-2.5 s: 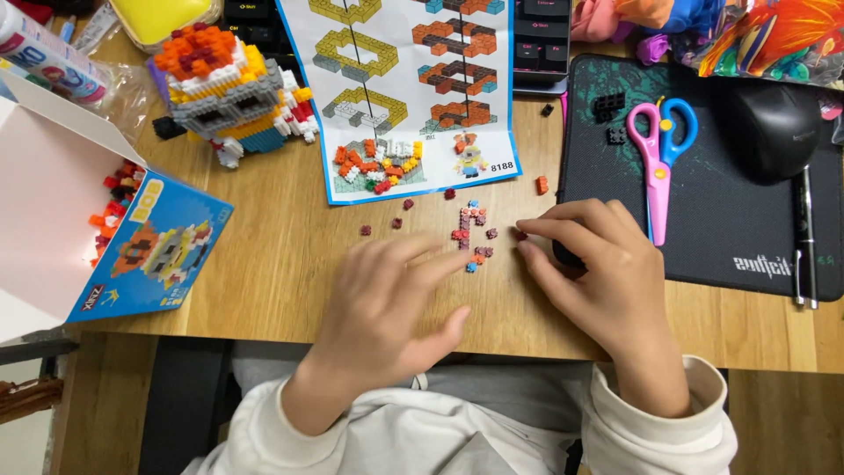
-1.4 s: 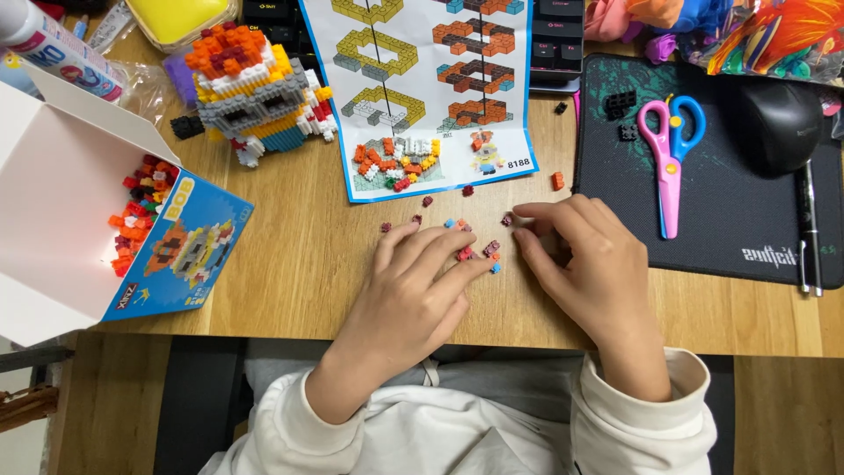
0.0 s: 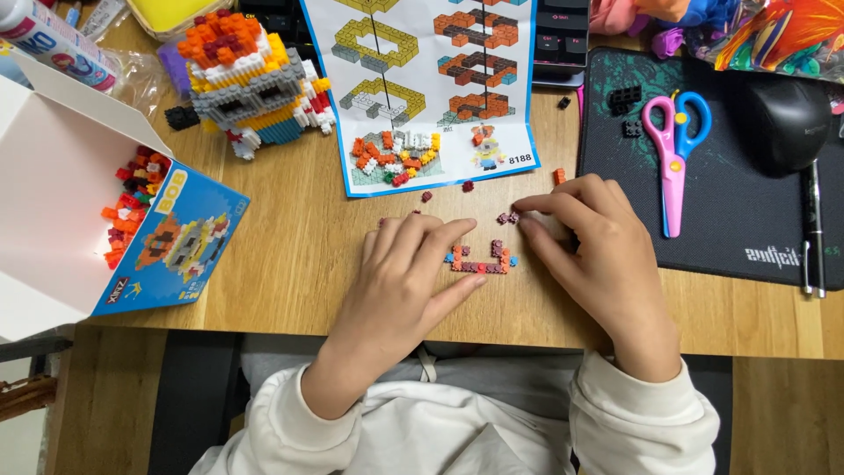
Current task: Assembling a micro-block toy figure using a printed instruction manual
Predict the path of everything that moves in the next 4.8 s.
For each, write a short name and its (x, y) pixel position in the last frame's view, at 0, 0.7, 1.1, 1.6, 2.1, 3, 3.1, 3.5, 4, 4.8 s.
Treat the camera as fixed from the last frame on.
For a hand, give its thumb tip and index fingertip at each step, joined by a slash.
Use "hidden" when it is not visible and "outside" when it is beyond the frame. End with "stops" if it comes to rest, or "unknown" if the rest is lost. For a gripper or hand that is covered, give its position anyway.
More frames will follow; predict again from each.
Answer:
tiny maroon brick: (513, 218) (489, 248) (488, 251) (489, 251) (483, 252) (485, 254) (483, 255) (479, 250) (469, 250) (472, 252)
left hand: (479, 280)/(468, 227) (455, 261)/(477, 226) (459, 266)/(476, 227) (459, 266)/(474, 226) (462, 265)/(474, 228) (466, 264)/(472, 229) (467, 265)/(471, 231) (465, 270)/(475, 243) (471, 277)/(476, 237) (472, 266)/(475, 233)
right hand: (527, 222)/(519, 208) (498, 253)/(487, 236) (497, 256)/(487, 239) (501, 255)/(488, 241) (500, 252)/(490, 244) (504, 253)/(490, 243) (504, 256)/(492, 246) (503, 253)/(495, 233) (532, 227)/(526, 211) (516, 248)/(515, 232)

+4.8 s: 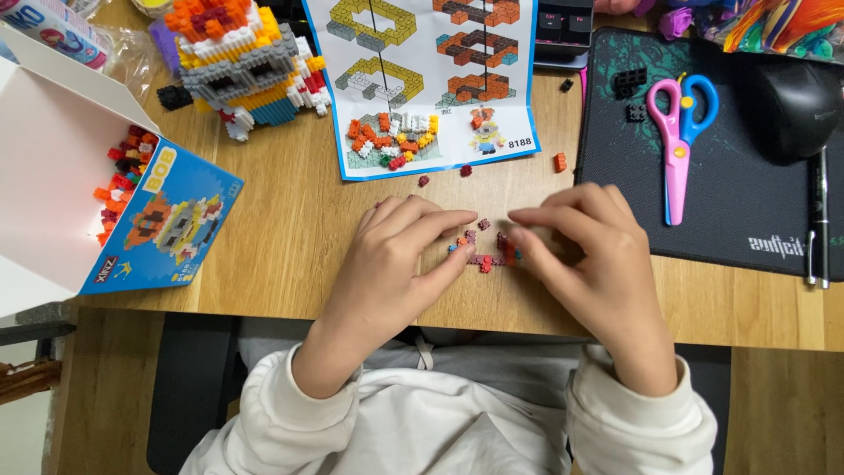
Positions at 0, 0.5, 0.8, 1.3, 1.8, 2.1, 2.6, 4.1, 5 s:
tiny maroon brick: (483, 224) (492, 223) (500, 223) (501, 219) (500, 222) (498, 222) (499, 218) (504, 225) (509, 226)
left hand: (469, 250)/(473, 216) (490, 230)/(478, 221) (491, 228)/(489, 220) (490, 228)/(489, 218) (491, 230)/(489, 221) (488, 231)/(488, 221) (488, 225)/(493, 216) (493, 230)/(495, 221) (495, 232)/(499, 218)
right hand: (514, 233)/(513, 216) (497, 269)/(513, 223) (503, 264)/(510, 228) stops

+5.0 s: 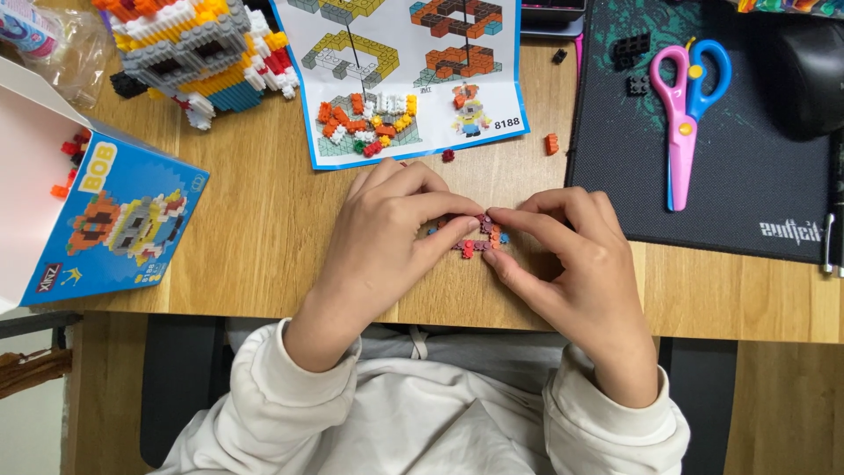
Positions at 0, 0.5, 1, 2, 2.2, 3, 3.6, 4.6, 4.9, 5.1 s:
small maroon, orange and blue block assembly: (470, 236) (471, 237) (472, 238) (472, 237) (481, 238) (483, 237) (454, 237) (452, 244) (455, 244) (450, 233)
tiny dark red brick: (448, 156) (448, 156) (448, 156) (448, 156) (448, 156) (448, 156) (428, 156) (457, 221) (465, 217) (465, 210)
left hand: (476, 222)/(480, 206) (477, 219)/(474, 211) (476, 221)/(476, 211) (475, 220)/(476, 210) (479, 219)/(474, 211) (481, 258)/(481, 215) (410, 262)/(419, 249) (440, 214)/(434, 219) (445, 224)/(436, 223) (444, 234)/(435, 213)
right hand: (489, 250)/(493, 211) (491, 249)/(491, 212) (491, 250)/(492, 214) (491, 250)/(493, 211) (492, 250)/(493, 212) (494, 245)/(495, 211) (434, 164)/(427, 147) (452, 230)/(456, 218) (467, 227)/(467, 214) (466, 219)/(464, 203)

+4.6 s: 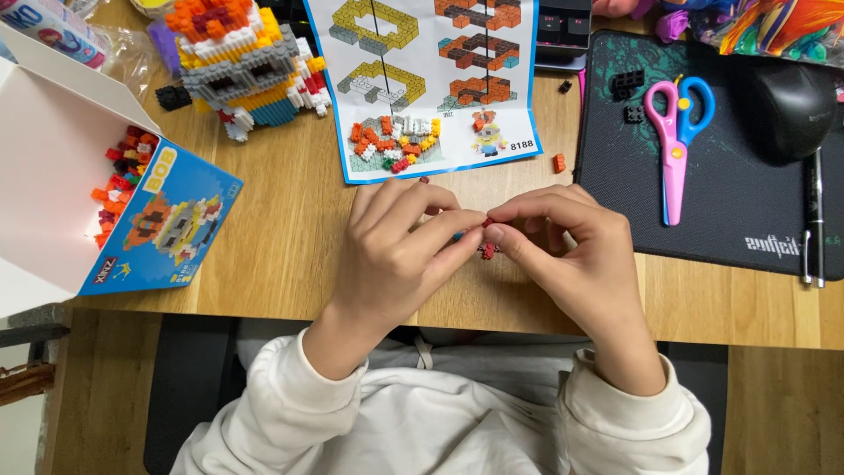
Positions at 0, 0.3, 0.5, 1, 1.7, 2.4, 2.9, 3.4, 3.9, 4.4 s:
open blue BOB cardboard box of blocks: (119, 194) (119, 194) (119, 194) (119, 194) (119, 194) (119, 194) (119, 194) (119, 194) (122, 192) (150, 232)
tiny dark red brick: (489, 223) (495, 220) (493, 215) (486, 217) (485, 220) (483, 224) (425, 177) hidden hidden hidden
left hand: (479, 214)/(475, 218) (483, 224)/(477, 222) (478, 235)/(472, 215) (481, 235)/(468, 222) (480, 238)/(468, 224) (483, 241)/(467, 232) (440, 261)/(434, 252) (350, 273)/(339, 285) (187, 257)/outside (148, 254)/outside
right hand: (488, 230)/(491, 220) (499, 229)/(499, 217) (496, 223)/(495, 208) (487, 224)/(490, 210) (489, 225)/(486, 213) (487, 233)/(485, 215) (441, 180)/(427, 169) (394, 197)/(386, 185) (62, 164)/(87, 170) (99, 192)/(70, 169)

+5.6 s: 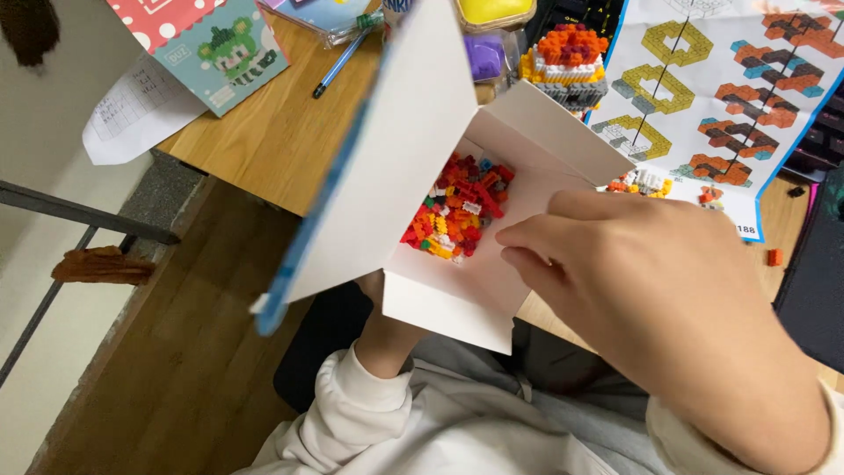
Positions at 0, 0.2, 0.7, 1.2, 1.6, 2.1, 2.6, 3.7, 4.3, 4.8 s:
open blue BOB cardboard box of blocks: (459, 218) (479, 225) (479, 217) (472, 208) (419, 171) (400, 151) (519, 168) stops
tiny bright red brick: hidden hidden hidden hidden hidden hidden (776, 300) (724, 296) stops
left hand: (407, 236)/(400, 208) (410, 228)/(405, 227) (409, 239)/(410, 211) (436, 236)/(388, 208) (433, 234)/(334, 188) (421, 234)/(339, 155) (724, 346)/(730, 334) (709, 323)/(714, 283) stops
right hand: (524, 250)/(519, 256) (475, 246)/(481, 256) (464, 226)/(475, 260) (470, 226)/(468, 250) (596, 240)/(604, 252) (799, 316)/(799, 304) (775, 309)/(789, 292) (730, 302)/(728, 291) stops

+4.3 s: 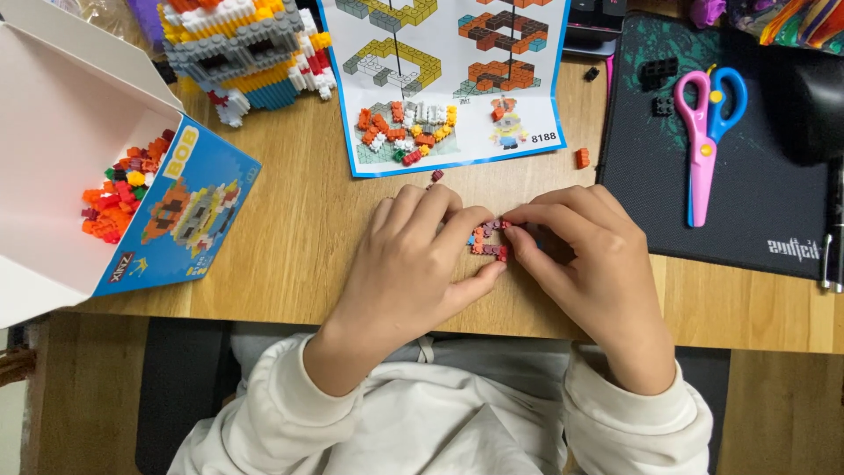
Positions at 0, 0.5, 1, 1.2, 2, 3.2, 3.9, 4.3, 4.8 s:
small maroon, orange and blue block assembly: (493, 241) (495, 241) (496, 241) (497, 242) (503, 243) (497, 267) (496, 266) (497, 266) (503, 267)
tiny bright red brick: (505, 224) (505, 223) (506, 223) (506, 222) (546, 219) (529, 234) (512, 248) stops
left hand: (495, 254)/(482, 218) (496, 257)/(483, 218) (500, 258)/(485, 220) (501, 258)/(487, 220) (491, 251)/(495, 216) (480, 268)/(496, 240) (503, 274)/(483, 257) (502, 275)/(485, 256) (506, 289)/(486, 254)
right hand: (509, 229)/(508, 219) (512, 232)/(507, 218) (519, 231)/(513, 220) (521, 231)/(511, 221) (553, 227)/(550, 216) (533, 243)/(534, 231) (517, 254)/(517, 243) (519, 255)/(523, 248) (524, 258)/(527, 254)

